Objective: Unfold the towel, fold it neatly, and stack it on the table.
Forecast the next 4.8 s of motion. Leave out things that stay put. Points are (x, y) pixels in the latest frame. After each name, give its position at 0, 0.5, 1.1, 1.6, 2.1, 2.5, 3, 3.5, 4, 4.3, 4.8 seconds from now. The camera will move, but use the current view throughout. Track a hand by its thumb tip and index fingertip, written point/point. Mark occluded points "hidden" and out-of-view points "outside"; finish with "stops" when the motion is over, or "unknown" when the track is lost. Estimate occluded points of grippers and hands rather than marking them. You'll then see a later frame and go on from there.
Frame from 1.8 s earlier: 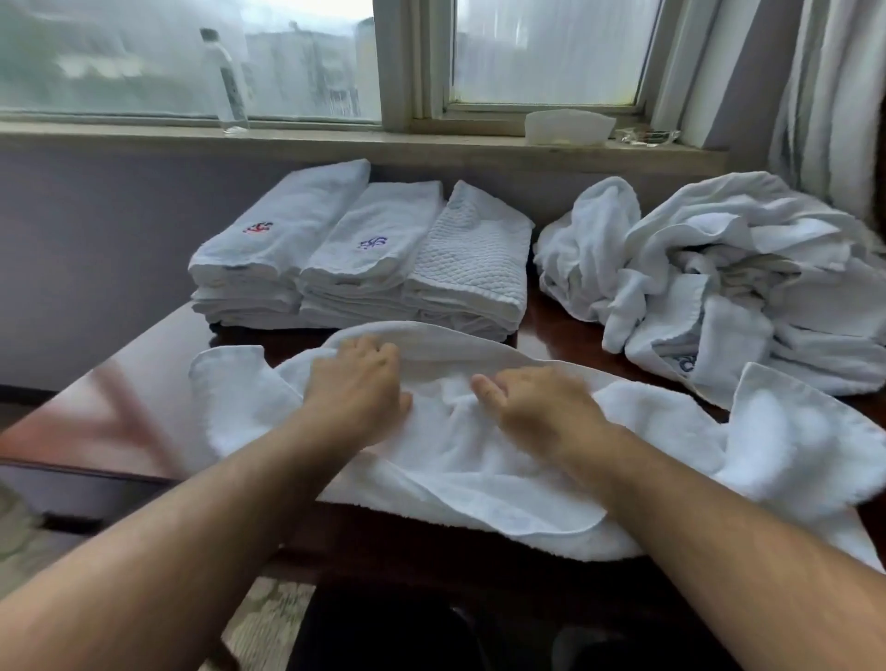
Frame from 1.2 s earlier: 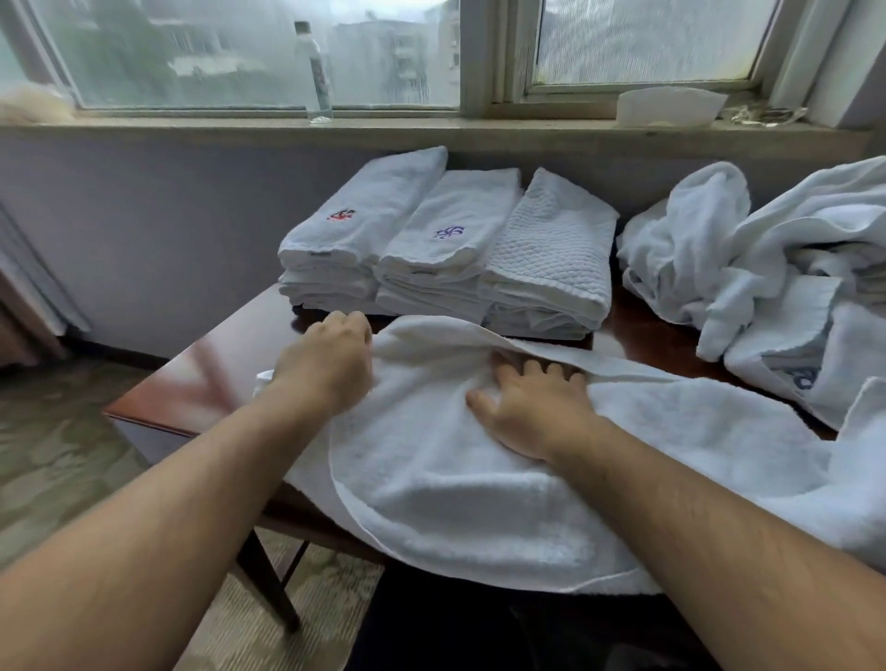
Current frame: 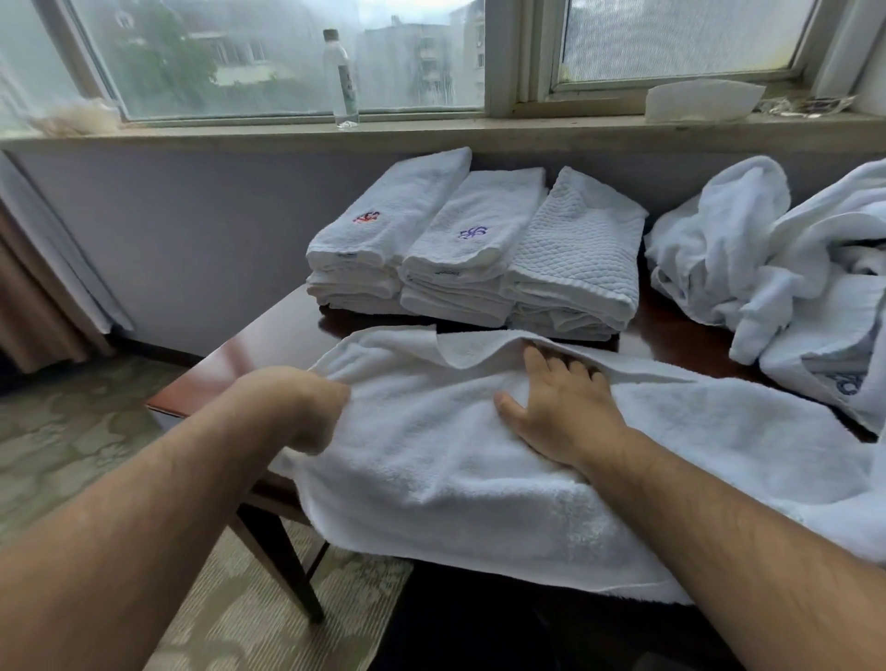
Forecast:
white towel with red flower logo: (574, 470) (571, 463) (547, 455) (534, 452) (547, 462) (544, 458) (551, 466) (538, 462) (568, 465) (572, 452) (576, 446)
left hand: (307, 425)/(337, 393) (441, 378)/(416, 333) (665, 423)/(658, 382) (730, 434)/(727, 392) (702, 454)/(713, 401) (696, 454)/(707, 415) (739, 440)/(690, 389) (741, 484)/(740, 405) (787, 412)/(767, 375) (783, 414)/(774, 388) (817, 397)/(800, 368)
right hand: (498, 388)/(527, 348) (515, 379)/(546, 340) (747, 398)/(766, 410) (826, 436)/(828, 447) outside outside outside outside outside outside outside

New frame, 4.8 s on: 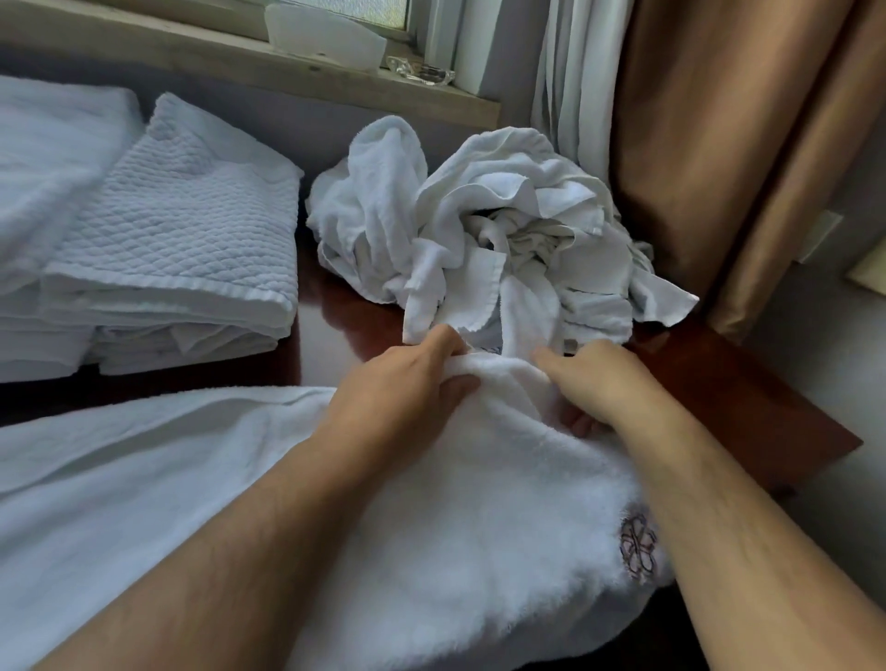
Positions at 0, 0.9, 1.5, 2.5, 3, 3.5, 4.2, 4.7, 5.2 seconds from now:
white towel with red flower logo: (256, 519) (289, 531) (311, 544) (329, 501) (341, 498) (344, 515) (330, 531) (301, 580) (314, 566)
left hand: (479, 377)/(462, 350) (469, 410)/(480, 381) (490, 471)/(501, 426) (513, 423)/(508, 391) (539, 427)/(522, 386) (541, 451)/(512, 444) (445, 451)/(431, 422) (166, 434)/(162, 410) outside
right hand: (534, 357)/(555, 403) (613, 385)/(636, 326) (661, 416)/(661, 394) (618, 383)/(608, 390) (654, 369)/(638, 357) (688, 420)/(672, 410) (567, 375)/(585, 352) (314, 442)/(315, 391) (23, 599)/(59, 504)

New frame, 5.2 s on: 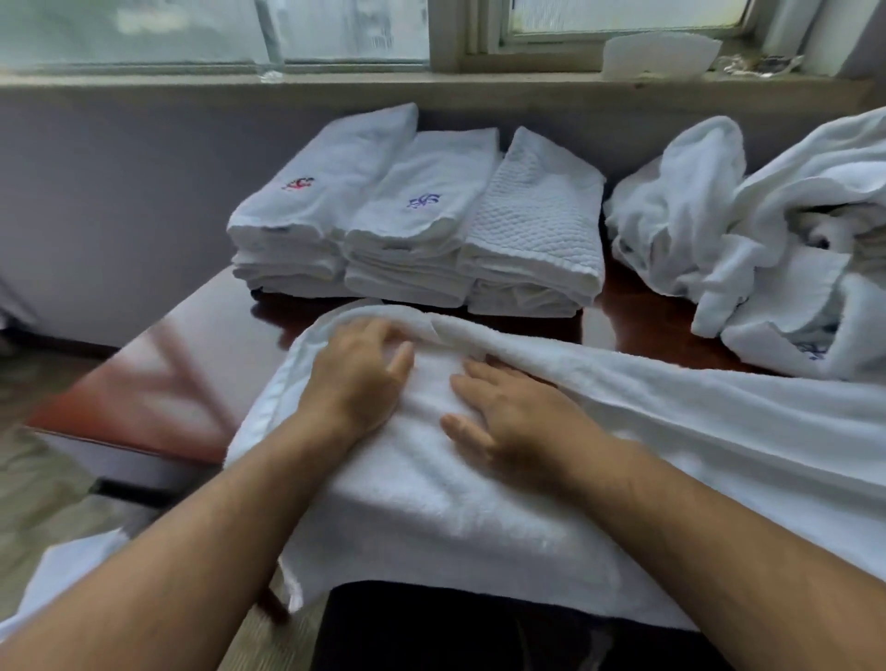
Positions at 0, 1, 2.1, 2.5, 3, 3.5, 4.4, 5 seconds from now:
white towel with red flower logo: (588, 477) (561, 470) (551, 481) (545, 479) (548, 474) (545, 482) (547, 485) (539, 489)
left hand: (406, 341)/(401, 329) (307, 320)/(295, 309) (323, 366)/(313, 382) (291, 367)/(281, 395) (321, 328)/(327, 325) (272, 368)/(267, 346) (269, 402)/(270, 358) (257, 396)/(254, 358)
right hand: (444, 412)/(451, 376) (486, 358)/(499, 367) (463, 379)/(474, 384) (462, 383)/(470, 385) (466, 368)/(475, 372) (449, 399)/(460, 400) (397, 432)/(403, 413) (381, 423)/(411, 442)

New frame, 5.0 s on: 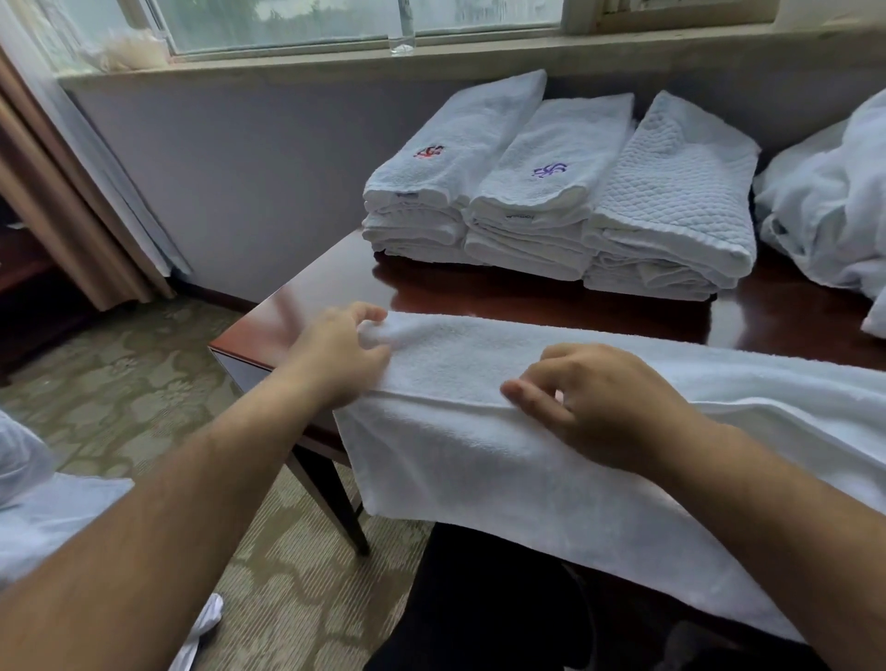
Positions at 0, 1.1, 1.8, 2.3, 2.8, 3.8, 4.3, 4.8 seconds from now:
white towel with red flower logo: (658, 470) (674, 464) (698, 466) (694, 471) (691, 473) (809, 500) (793, 465) (751, 427)
left hand: (386, 345)/(383, 312) (834, 432)/(872, 383) outside outside outside outside outside outside
right hand: (506, 379)/(526, 404) outside outside outside outside outside outside outside

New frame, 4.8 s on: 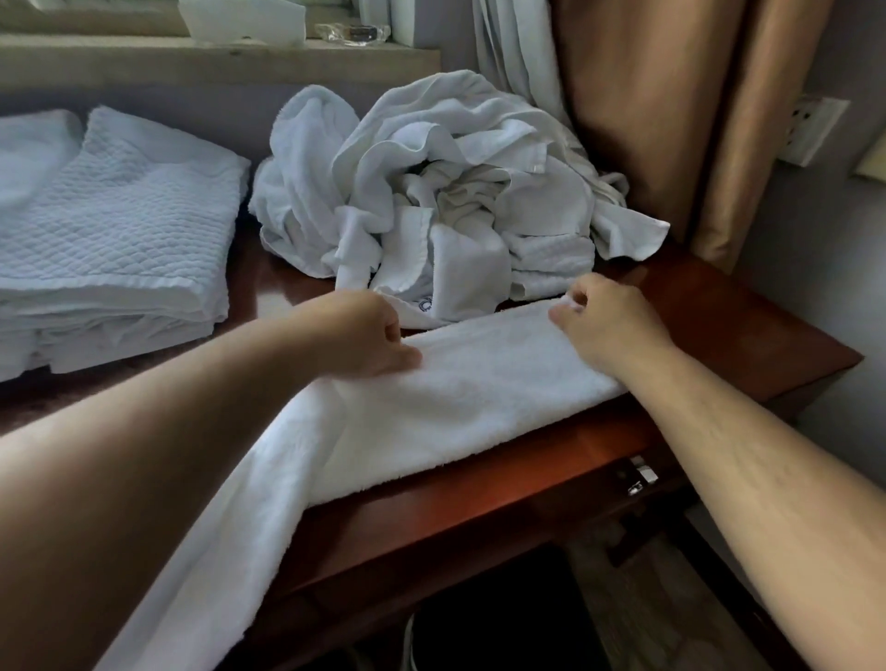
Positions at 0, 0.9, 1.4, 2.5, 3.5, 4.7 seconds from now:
white towel with red flower logo: (284, 443) (245, 491) (244, 483) (86, 467) (205, 420) (232, 431)
left hand: (421, 351)/(387, 356) outside outside/(0, 448) outside outside (107, 460)/(112, 392)
right hand: (556, 299)/(576, 310) outside outside outside outside/(62, 389) (212, 474)/(244, 399)

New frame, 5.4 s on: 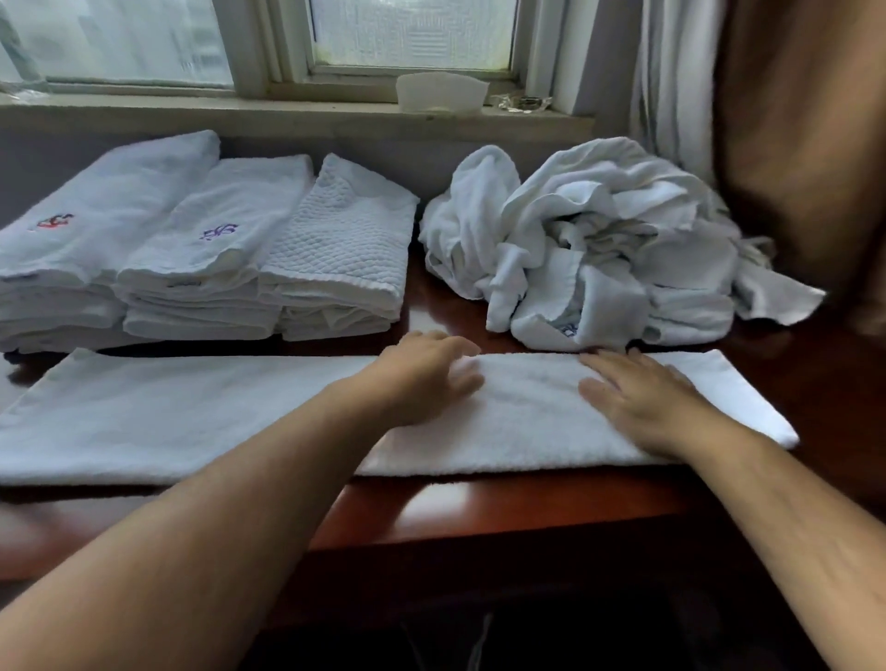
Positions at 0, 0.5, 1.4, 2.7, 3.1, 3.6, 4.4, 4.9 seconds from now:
white towel with red flower logo: (381, 415) (389, 414) (401, 418) (248, 407) (229, 412) (234, 423) (258, 434) (314, 358)
left hand: (482, 375)/(478, 347) (502, 361)/(501, 338) (549, 410)/(549, 371) (22, 359)/(27, 389) (119, 378)/(135, 338) (142, 409)/(153, 365) (253, 425)/(253, 379) (268, 377)/(279, 346)
right hand: (581, 379)/(577, 357) (615, 351)/(628, 352) (720, 391)/(734, 390) (86, 430)/(110, 427) (182, 403)/(209, 372) (312, 393)/(324, 388) (334, 395)/(346, 388) (370, 249)/(360, 222)

